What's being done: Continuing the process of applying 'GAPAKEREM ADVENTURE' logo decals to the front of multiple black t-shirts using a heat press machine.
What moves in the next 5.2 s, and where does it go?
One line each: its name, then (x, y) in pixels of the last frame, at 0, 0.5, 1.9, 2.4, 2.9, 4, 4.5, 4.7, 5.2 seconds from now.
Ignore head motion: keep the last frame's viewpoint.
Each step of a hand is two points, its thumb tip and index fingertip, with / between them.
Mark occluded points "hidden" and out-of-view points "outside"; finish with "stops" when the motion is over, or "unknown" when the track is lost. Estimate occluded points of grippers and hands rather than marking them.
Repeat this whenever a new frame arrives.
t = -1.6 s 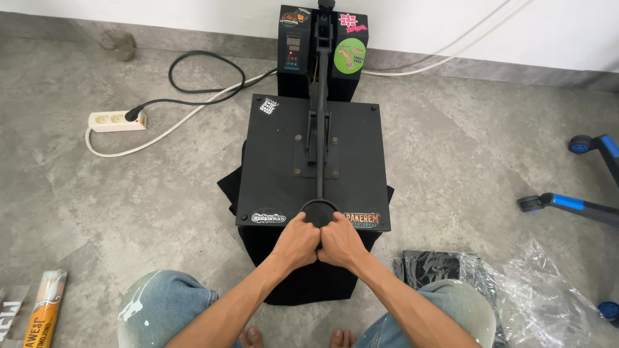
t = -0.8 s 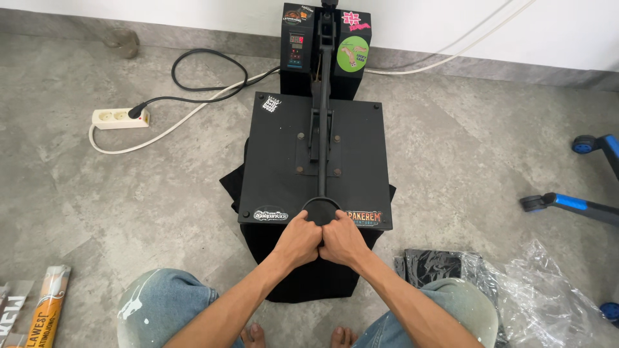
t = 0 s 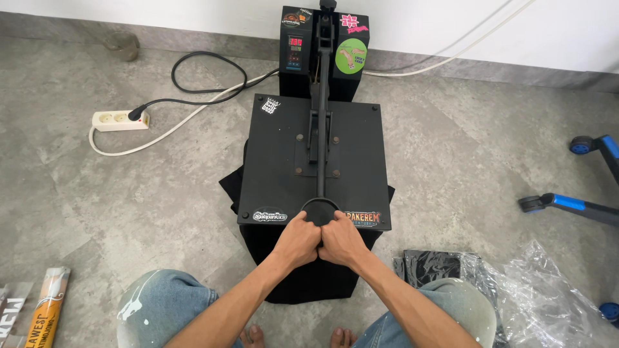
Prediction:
black heat press lid with lever handle: (315, 159) (316, 159) (316, 160) (317, 161) (316, 161) (317, 159) (319, 155) (310, 180) (315, 146)
left hand: (311, 249)/(310, 251) (309, 249)/(309, 253) (311, 249)/(311, 252) (311, 250)/(311, 253) (311, 250)/(310, 253) (310, 250)/(309, 253) (319, 245)/(317, 249) (316, 236)/(306, 240) (327, 242)/(323, 248)
right hand: (324, 251)/(332, 251) (324, 251)/(332, 251) (323, 251)/(331, 252) (323, 252)/(332, 252) (324, 251)/(332, 252) (324, 251)/(331, 252) (317, 244)/(319, 246) (311, 239)/(315, 243) (334, 243)/(340, 247)

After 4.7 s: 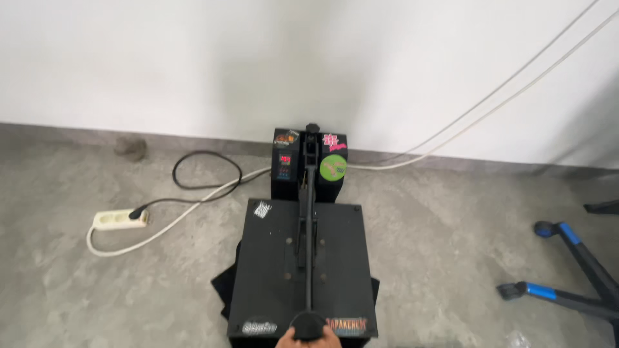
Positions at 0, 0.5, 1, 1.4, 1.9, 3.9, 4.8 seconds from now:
black heat press lid with lever handle: (304, 264) (308, 237) (311, 239) (312, 227) (314, 217) (322, 219) (322, 219)
left hand: (310, 324)/(301, 328) (320, 334)/(316, 341) (323, 310)/(322, 325) (333, 274)/(335, 283) (344, 170)/(346, 175) (322, 253)/(319, 227) (262, 315)/(255, 293)
right hand: (305, 330)/(309, 333) (326, 337)/(331, 342) (341, 310)/(350, 326) (361, 270)/(367, 279) (374, 176)/(392, 175) (357, 241)/(368, 225) (340, 320)/(347, 299)

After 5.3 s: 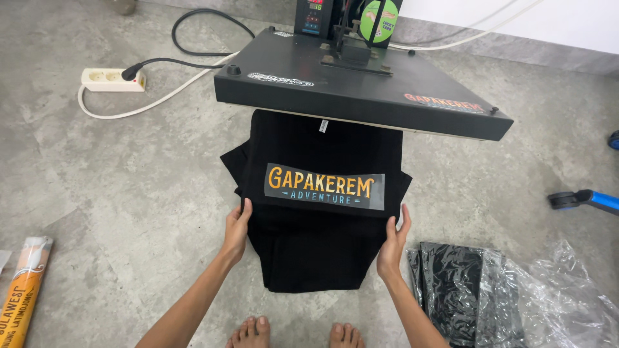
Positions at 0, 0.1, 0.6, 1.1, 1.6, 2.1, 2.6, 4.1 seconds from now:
black t-shirt with logo decal: (319, 198) (320, 198) (298, 207) (174, 301) outside outside hidden outside
left hand: (252, 201)/(259, 205) (248, 195)/(253, 198) (206, 207)/(216, 217) outside outside outside unknown
right hand: (395, 222)/(409, 208) (399, 223)/(402, 220) (391, 222)/(380, 218) (292, 219)/(285, 213) outside outside unknown

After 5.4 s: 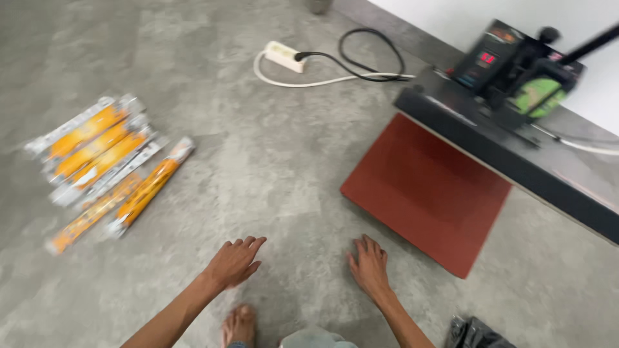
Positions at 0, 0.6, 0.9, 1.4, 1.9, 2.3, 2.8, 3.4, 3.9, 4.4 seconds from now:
plain black t-shirt: (479, 335) (479, 335) (479, 335) (479, 335) outside outside outside outside outside outside
clear plastic shirt bag: (479, 335) (479, 335) (479, 335) (479, 335) outside outside outside outside outside outside
left hand: (261, 267)/(264, 243) (381, 247)/(399, 236) (420, 292)/(451, 298) outside outside outside (507, 337)/(497, 328) (482, 342)/(488, 327) (523, 342)/(517, 328) outside
right hand: (350, 259)/(356, 246) (414, 279)/(426, 267) outside outside outside outside outside outside outside outside

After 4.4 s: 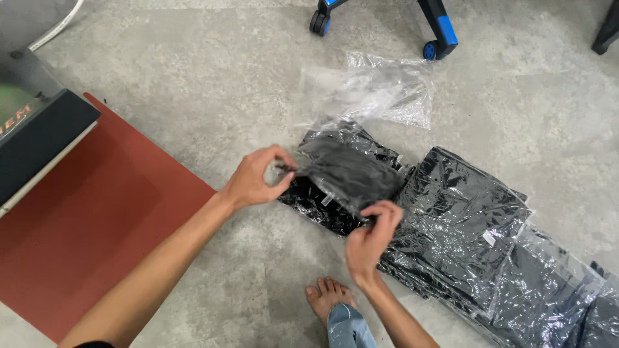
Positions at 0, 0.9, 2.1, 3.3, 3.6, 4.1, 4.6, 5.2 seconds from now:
plain black t-shirt: (343, 174) (335, 173) (338, 171) (299, 157) (281, 145) (293, 152) (321, 161) (365, 121)
clear plastic shirt bag: (343, 174) (332, 172) (339, 169) (335, 172) (347, 169) (331, 219) stops
left hand: (298, 183)/(294, 172) (269, 165)/(267, 166) (306, 173)/(295, 154) (290, 145)/(285, 134) (245, 117)/(244, 118) (299, 135)/(287, 128) (279, 171)/(276, 155) (275, 171)/(226, 160)
right hand: (370, 230)/(364, 222) (327, 230)/(331, 206) (336, 206)/(361, 189) (347, 209)/(371, 194) (359, 204)/(385, 181) (302, 191)/(323, 163) (360, 164)/(354, 142) (600, 38)/(607, 35)

